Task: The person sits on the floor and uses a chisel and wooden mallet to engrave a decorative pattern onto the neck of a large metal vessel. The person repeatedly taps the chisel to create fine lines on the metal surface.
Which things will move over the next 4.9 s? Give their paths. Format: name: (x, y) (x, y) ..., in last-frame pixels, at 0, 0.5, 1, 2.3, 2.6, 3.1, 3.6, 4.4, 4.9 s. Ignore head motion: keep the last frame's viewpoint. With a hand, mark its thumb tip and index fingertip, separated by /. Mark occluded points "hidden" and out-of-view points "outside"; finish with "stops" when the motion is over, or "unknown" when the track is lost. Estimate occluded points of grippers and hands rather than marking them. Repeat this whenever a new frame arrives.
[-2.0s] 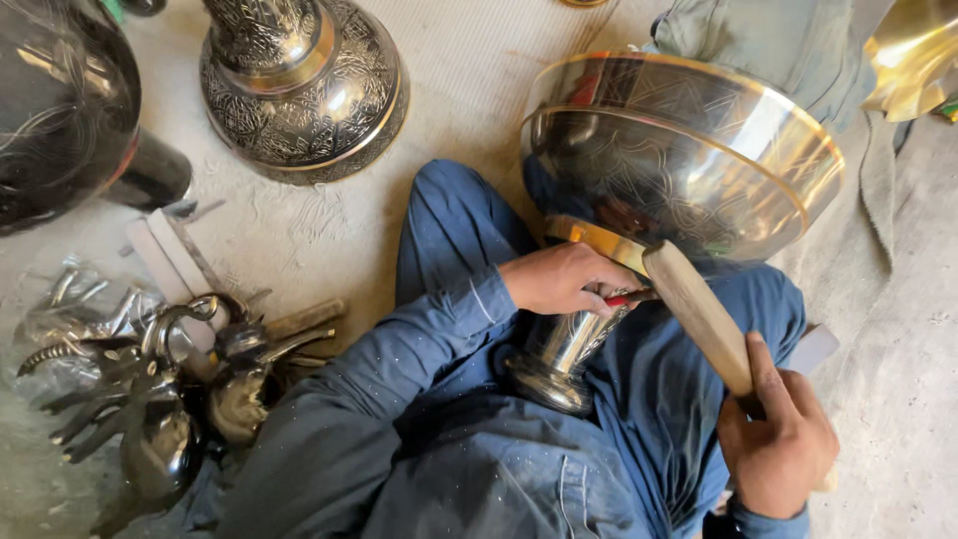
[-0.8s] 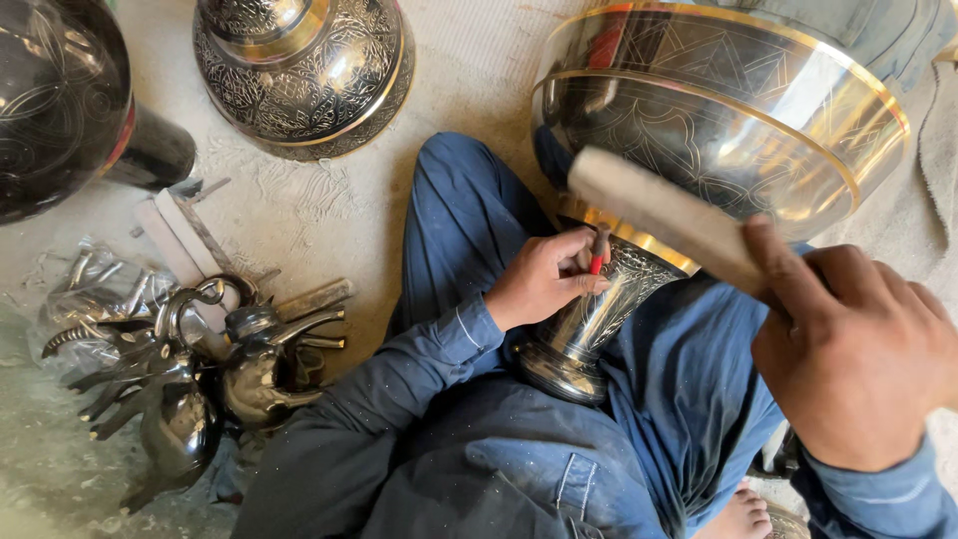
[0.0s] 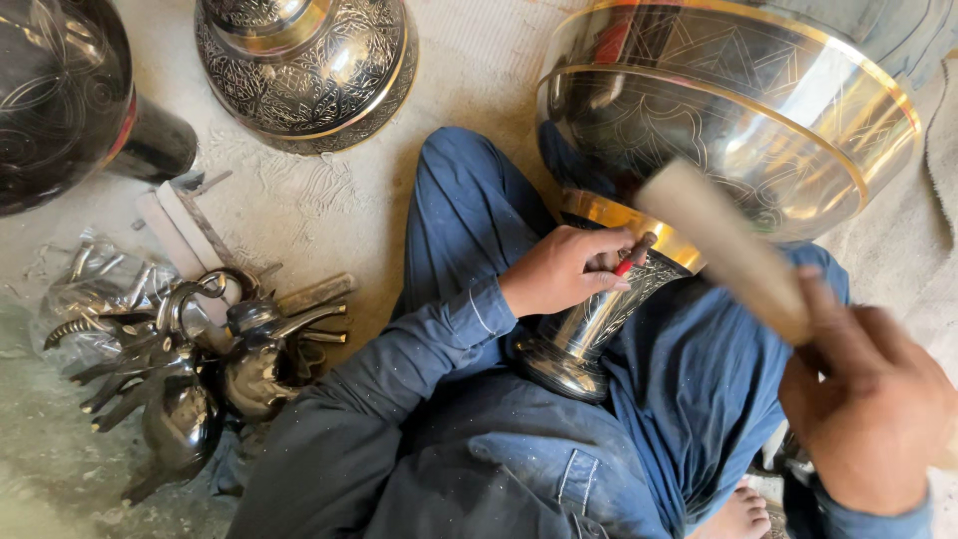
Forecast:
flat wooden mallet stick: (778, 296) (765, 336) (764, 314) (792, 304) (750, 271) (738, 265) (771, 272) (784, 350) (758, 350)
small metal chisel with red band: (626, 265) (637, 285) (618, 263) (632, 279) (596, 267) (592, 268) (610, 268) (636, 290) (637, 298)
left hand: (621, 283)/(637, 242) (629, 306)/(662, 265) (619, 286)/(628, 255) (622, 300)/(642, 266) (606, 289)/(604, 261) (607, 293)/(598, 271) (618, 293)/(612, 265) (628, 309)/(653, 270) (625, 319)/(659, 287)
right hand: (816, 352)/(812, 286) (780, 381)/(785, 321) (776, 354)/(800, 301) (787, 355)/(806, 302) (776, 313)/(752, 235) (779, 293)/(731, 228) (797, 313)/(779, 247) (802, 397)/(797, 332) (765, 394)/(786, 338)

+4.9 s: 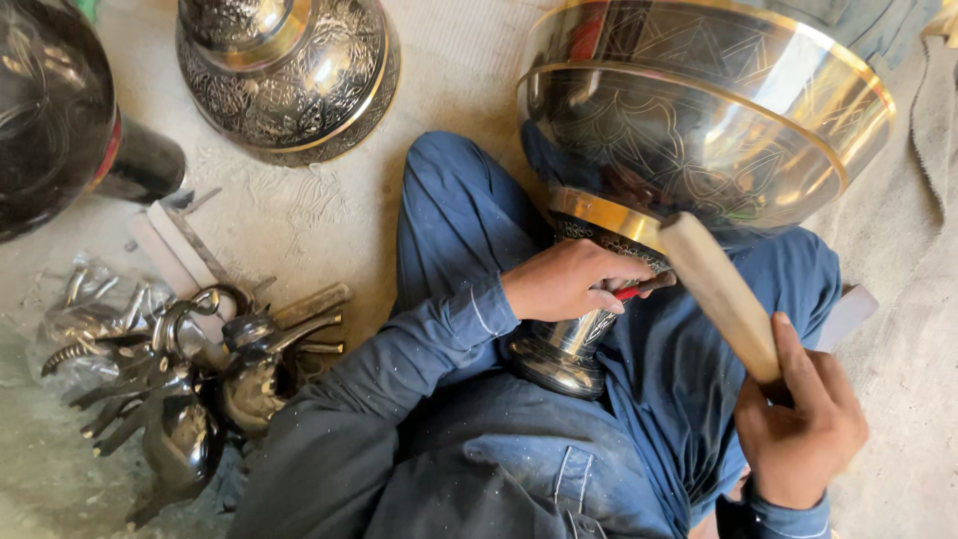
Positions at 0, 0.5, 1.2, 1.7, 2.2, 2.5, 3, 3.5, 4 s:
flat wooden mallet stick: (753, 337) (763, 309) (775, 312) (736, 268) (744, 301) (731, 286) (755, 308) (754, 339) (749, 334)
small metal chisel with red band: (630, 292) (609, 270) (631, 288) (586, 279) (585, 284) (589, 284) (606, 285) (621, 295) (612, 292)
left hand: (620, 313)/(651, 280) (613, 294)/(617, 263) (623, 310)/(648, 270) (599, 297)/(590, 278) (597, 302)/(585, 287) (600, 305)/(587, 289) (609, 304)/(616, 262) (618, 311)/(636, 270) (614, 310)/(625, 270)
right hand: (762, 381)/(780, 324) (762, 348)/(798, 289) (765, 346)/(802, 292) (763, 307)/(736, 235) (768, 315)/(712, 250) (763, 316)/(726, 247) (770, 349)/(778, 283) (773, 375)/(765, 309) (759, 377)/(765, 310)

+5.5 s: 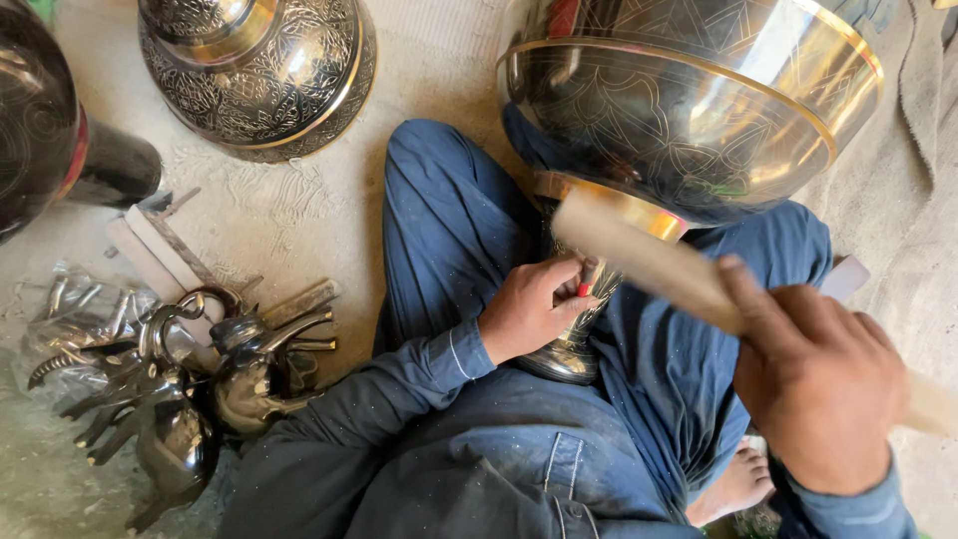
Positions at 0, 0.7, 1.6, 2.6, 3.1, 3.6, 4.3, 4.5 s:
flat wooden mallet stick: (741, 307) (741, 315) (768, 295) (693, 258) (694, 254) (753, 226) (757, 257) (740, 260)
small metal chisel with red band: (587, 286) (596, 294) (578, 238) (553, 257) (559, 255) (601, 239) (598, 245) (593, 252)
left hand: (596, 302)/(584, 283) (603, 310)/(598, 285) (593, 257)/(584, 229) (576, 260)/(573, 251) (582, 261)/(575, 246) (611, 260)/(601, 241) (611, 262)/(600, 243) (606, 264)/(594, 246)
right hand: (759, 321)/(727, 260) (760, 348)/(760, 284) (779, 335)/(792, 274) (659, 253)/(610, 192) (668, 258)/(618, 201) (808, 276)/(759, 200) (811, 291)/(748, 223) (796, 288)/(734, 227)

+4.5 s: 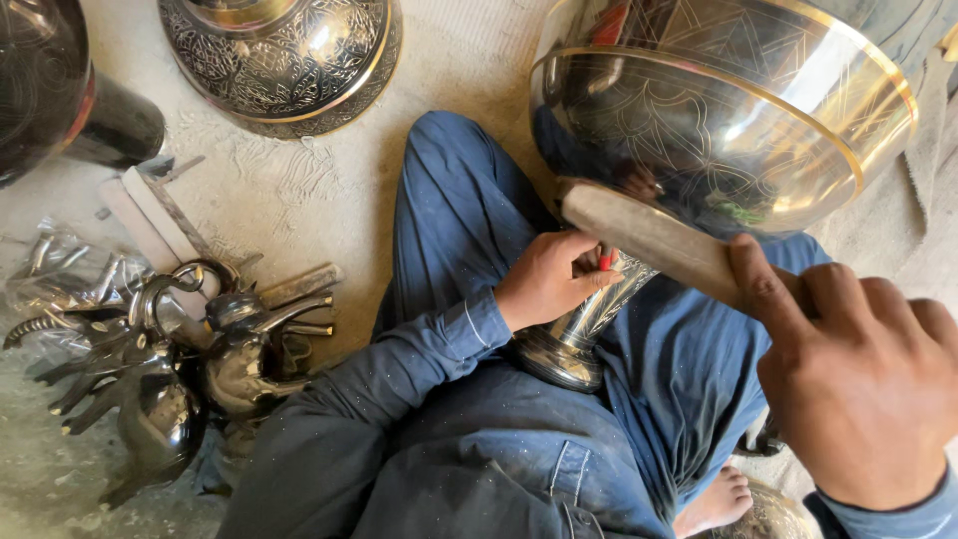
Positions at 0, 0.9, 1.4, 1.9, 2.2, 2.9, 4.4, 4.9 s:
flat wooden mallet stick: (756, 281) (722, 232) (707, 281) (730, 310) (770, 251) (730, 259) (794, 317) (792, 309)
small metal chisel with red band: (605, 260) (583, 252) (586, 251) (588, 251) (589, 251) (584, 262) (634, 265) (633, 269)
left hand: (617, 273)/(607, 255) (605, 271)/(584, 258) (593, 282)/(587, 261) (589, 287)/(586, 263) (602, 274)/(593, 244) (601, 277)/(582, 265) (635, 285)/(636, 262) (635, 288)/(633, 266)
right hand: (807, 314)/(755, 249) (757, 251)/(705, 193) (708, 287)/(665, 228) (720, 307)/(672, 252) (812, 283)/(765, 219) (748, 266)/(706, 203) (830, 354)/(820, 301) (822, 336)/(817, 284)

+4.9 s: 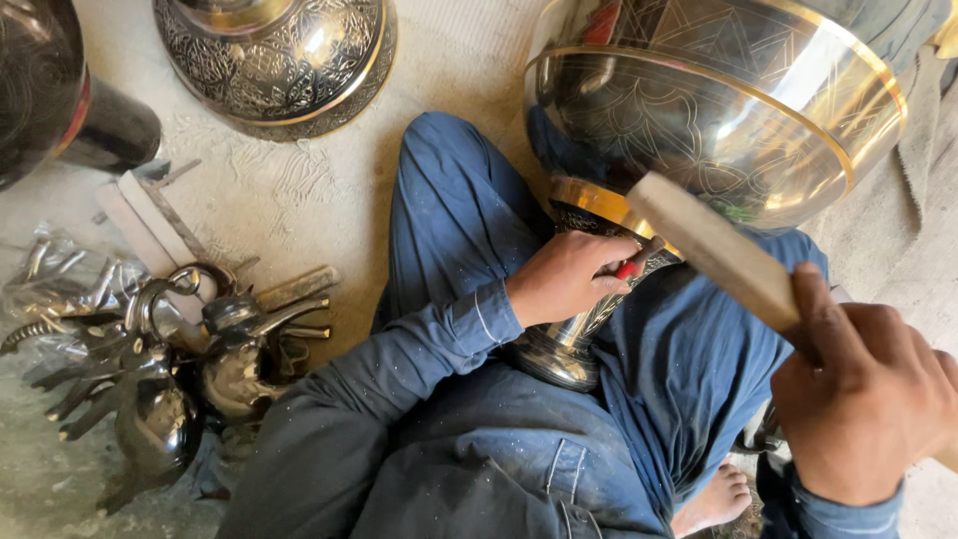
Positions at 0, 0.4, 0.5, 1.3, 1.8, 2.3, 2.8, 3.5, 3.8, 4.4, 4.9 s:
flat wooden mallet stick: (786, 307) (780, 296) (780, 289) (739, 301) (722, 327) (793, 287) (732, 290) (711, 326) (722, 332) (784, 312) (784, 336)
small metal chisel with red band: (629, 268) (609, 262) (601, 260) (575, 272) (580, 268) (586, 263) (578, 270) hidden hidden (613, 278) (622, 279)
left hand: (630, 287)/(628, 265) (616, 283)/(618, 257) (610, 282)/(610, 254) (594, 284)/(586, 269) (585, 299)/(578, 283) (597, 282)/(591, 256) (594, 286)/(578, 270) (580, 297)/(575, 280) (583, 300)/(576, 286) (617, 298)/(615, 271) (622, 298)/(629, 264)
right hand: (816, 333)/(811, 281) (808, 338)/(810, 274) (809, 331)/(799, 268) (755, 306)/(709, 250) (741, 330)/(691, 276) (826, 320)/(775, 249) (764, 295)/(728, 243) (736, 321)/(684, 269) (746, 328)/(706, 288) (804, 348)/(795, 292) (806, 366)/(790, 315)

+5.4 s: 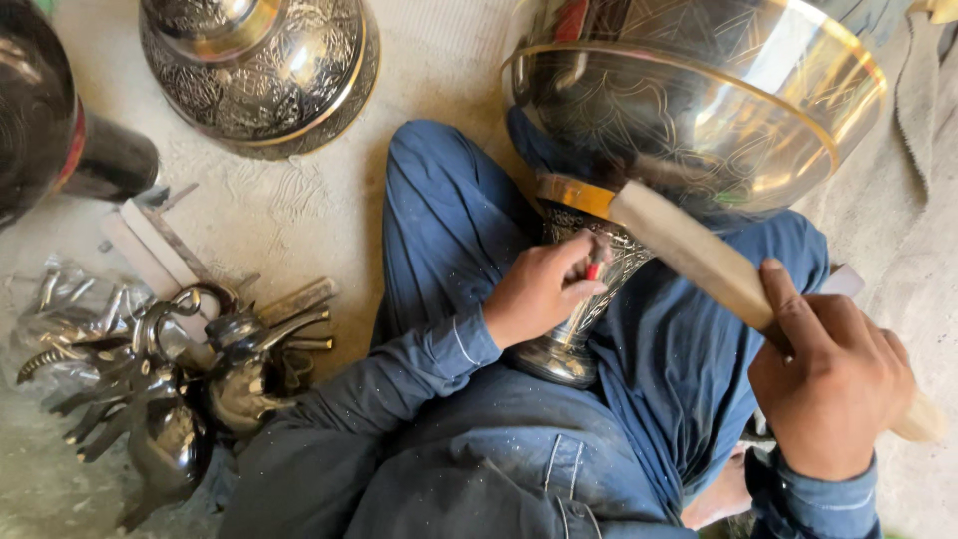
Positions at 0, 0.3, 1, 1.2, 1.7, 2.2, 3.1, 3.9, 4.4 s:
flat wooden mallet stick: (771, 307) (755, 276) (707, 308) (707, 320) (763, 284) (733, 290) (727, 342) (777, 340) (766, 329)
small metal chisel with red band: (594, 268) (588, 271) (582, 275) (580, 276) (576, 278) (576, 280) hidden (618, 286) (609, 285)
left hand: (606, 290)/(603, 260) (598, 288)/(592, 267) (584, 300)/(574, 280) (575, 307)/(574, 282) (589, 290)/(580, 272) (590, 294)/(576, 279) (569, 304)/(575, 282) (617, 306)/(627, 274) (612, 302)/(614, 275)
right hand: (786, 328)/(768, 278) (782, 314)/(773, 255) (748, 306)/(702, 261) (735, 312)/(690, 278) (802, 307)/(761, 263) (770, 298)/(730, 245) (747, 341)/(705, 299) (800, 365)/(778, 316) (788, 351)/(768, 299)

